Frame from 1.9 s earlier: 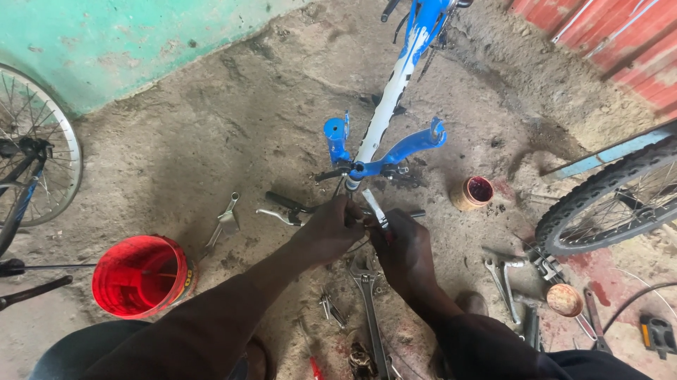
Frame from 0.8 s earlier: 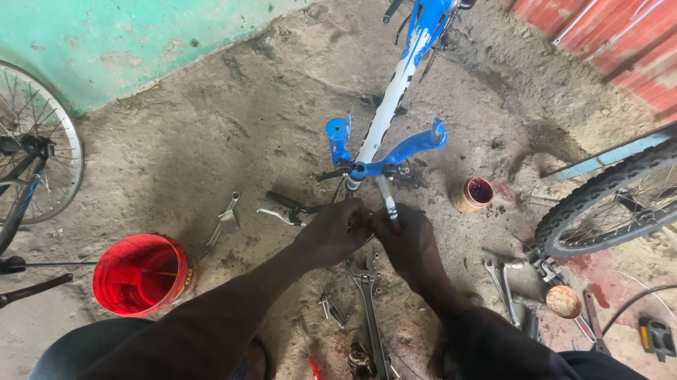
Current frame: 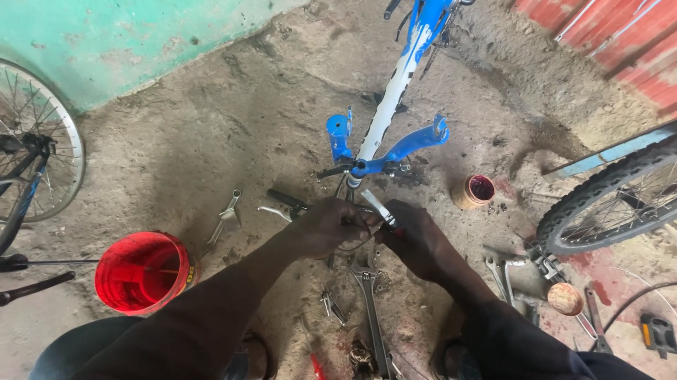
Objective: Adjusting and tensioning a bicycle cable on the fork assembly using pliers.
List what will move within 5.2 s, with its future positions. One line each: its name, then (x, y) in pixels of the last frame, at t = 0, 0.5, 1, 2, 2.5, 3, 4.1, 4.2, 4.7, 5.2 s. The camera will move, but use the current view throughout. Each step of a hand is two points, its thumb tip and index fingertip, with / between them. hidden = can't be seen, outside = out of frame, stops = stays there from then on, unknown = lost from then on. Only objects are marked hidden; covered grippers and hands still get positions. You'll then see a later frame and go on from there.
red-handled pliers: (390, 221) (381, 229) (382, 228) (401, 205) (391, 212) (376, 217) (371, 219) (372, 219) (375, 219) (372, 228)
left hand: (365, 235)/(361, 237) (358, 237)/(362, 235) (363, 235)/(366, 228) (366, 218)/(369, 215) (353, 205)/(354, 200) (352, 204)/(354, 202) (354, 206)/(353, 209) (355, 206)/(355, 208) (355, 207)/(355, 208) (367, 206)/(357, 215)
right hand: (378, 232)/(370, 226) (376, 240)/(369, 227) (378, 233)/(378, 230) (383, 217)/(382, 217) (387, 227)/(378, 242) (377, 239)/(367, 250) (372, 244)/(367, 248) (372, 244)/(366, 248) (374, 240)/(369, 244) (366, 245)/(367, 240)

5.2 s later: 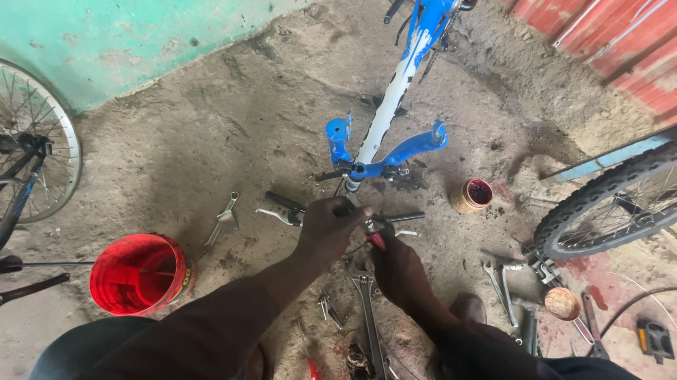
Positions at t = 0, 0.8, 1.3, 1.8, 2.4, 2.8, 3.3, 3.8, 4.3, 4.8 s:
red-handled pliers: (372, 231) (375, 228) (380, 215) (389, 220) (381, 221) (394, 212) (382, 224) (411, 214) (385, 229) (383, 239)
left hand: (367, 209)/(357, 218) (380, 215)/(369, 220) (351, 207)/(354, 207) (357, 216)/(363, 213) (358, 214)/(364, 213) (360, 215)/(368, 212) (365, 226)/(370, 224) (359, 225)/(366, 222) (346, 212)/(351, 208) (341, 208)/(347, 201)
right hand: (365, 248)/(366, 244) (357, 239)/(364, 247) (371, 232)/(367, 237) (373, 221)/(374, 213) (369, 227)/(376, 221) (372, 216)/(373, 217) (377, 227)/(382, 226) (390, 217)/(386, 223) (380, 246)/(377, 255) (374, 262)/(375, 273)

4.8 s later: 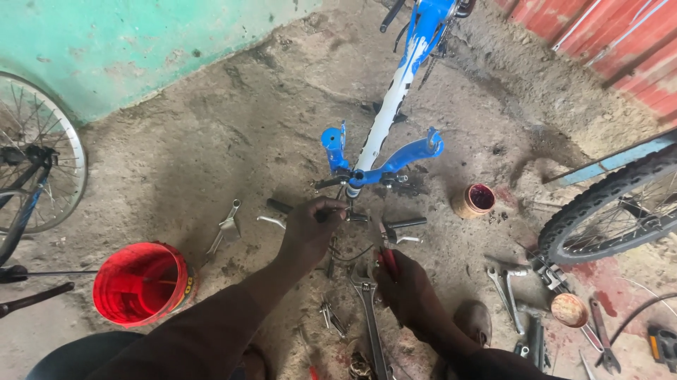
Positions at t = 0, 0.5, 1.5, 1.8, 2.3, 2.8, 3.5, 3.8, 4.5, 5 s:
red-handled pliers: (385, 247) (376, 244) (373, 242) (375, 243) (380, 240) (376, 243) (376, 243) (378, 243) (400, 290) (380, 311)
left hand: (342, 217)/(348, 209) (346, 220)/(348, 220) (345, 221)/(351, 220) (346, 225)/(352, 225) (348, 227)/(354, 227) (343, 221)/(351, 226) (344, 222)/(349, 224) (342, 224)/(345, 217) (339, 218)/(345, 219) (369, 229)/(370, 229)
right hand: (377, 271)/(377, 281) (376, 262)/(377, 274) (377, 267)/(376, 263) (381, 261)/(380, 260) (384, 256)/(386, 259) (380, 262)/(380, 255) (380, 263)/(383, 270) (385, 267)/(388, 273) (423, 304)/(424, 302) (345, 260)/(347, 261)

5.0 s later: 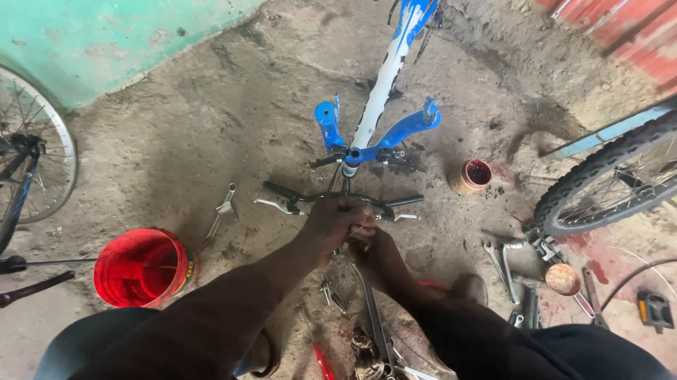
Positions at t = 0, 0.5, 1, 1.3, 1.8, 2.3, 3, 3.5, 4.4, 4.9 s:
red-handled pliers: (425, 285) (425, 285) (425, 285) (425, 285) (425, 285) (425, 285) (397, 272) (377, 263) (371, 227) (366, 239)
thin black brake cable: (358, 237) (362, 229) (341, 237) (342, 241) (345, 234) (335, 235) (365, 226) (339, 236) (344, 226) (344, 232)
left hand: (368, 209)/(369, 210) (373, 243)/(376, 244) (376, 237)/(375, 236) (391, 245)/(390, 244) (394, 235)/(391, 236) (394, 226)/(394, 231) (346, 222)/(350, 215) (321, 230)/(329, 227) (332, 212)/(339, 216) (327, 218)/(337, 222)
right hand: (345, 241)/(347, 242) (390, 221)/(377, 225) (397, 223)/(391, 231) (422, 203)/(400, 230) (408, 199)/(388, 210) (422, 207)/(408, 203) (408, 292)/(416, 287) (378, 272)/(381, 285) (384, 243)/(377, 234) (382, 257)/(371, 243)

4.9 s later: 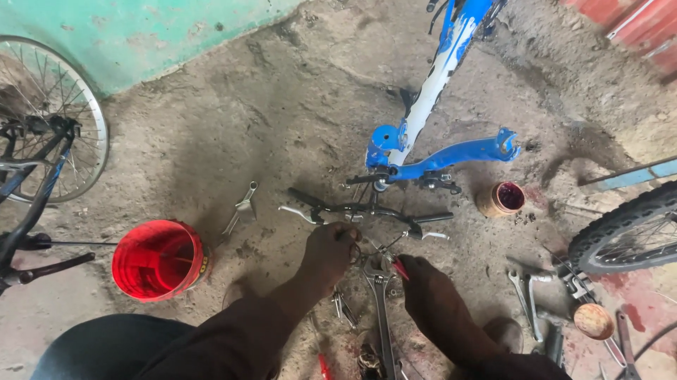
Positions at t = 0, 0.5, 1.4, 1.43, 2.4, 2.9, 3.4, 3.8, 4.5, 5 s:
right hand: (407, 283)/(396, 266) (394, 279)/(380, 280) (399, 277)/(392, 285) (398, 278)/(391, 285) (406, 277)/(397, 265) (405, 281)/(395, 285) (403, 285)/(391, 286) (399, 288)/(395, 292) (403, 294)/(401, 302) (396, 294)/(394, 302)

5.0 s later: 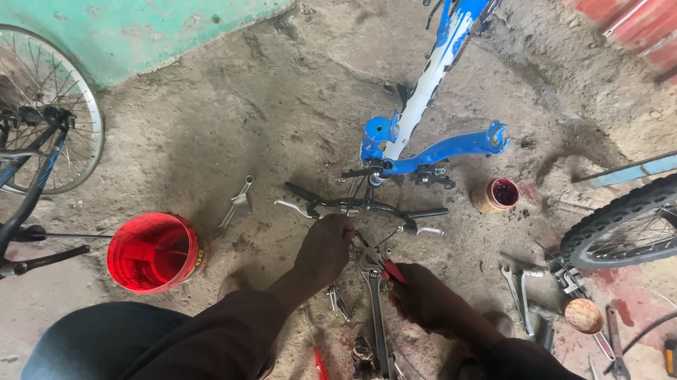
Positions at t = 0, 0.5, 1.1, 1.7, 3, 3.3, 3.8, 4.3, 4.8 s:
red-handled pliers: (386, 265) (384, 267) (392, 252) (392, 253) (383, 257) (388, 253) (392, 247) (401, 238) (414, 226)
left hand: (348, 236)/(349, 239) (346, 241)/(347, 244) (352, 228)/(355, 230) (349, 229)/(356, 232) (348, 233)/(357, 238) (349, 227)/(356, 233) (352, 234)/(360, 239) (360, 234)/(365, 228) (364, 242)/(382, 234)
right hand: (391, 287)/(390, 295) (401, 286)/(393, 276) (397, 276)/(394, 283) (407, 278)/(398, 264) (400, 277)/(393, 261) (394, 277)/(383, 275) (411, 265)/(402, 250) (378, 260)/(385, 263) (392, 248)/(391, 239)

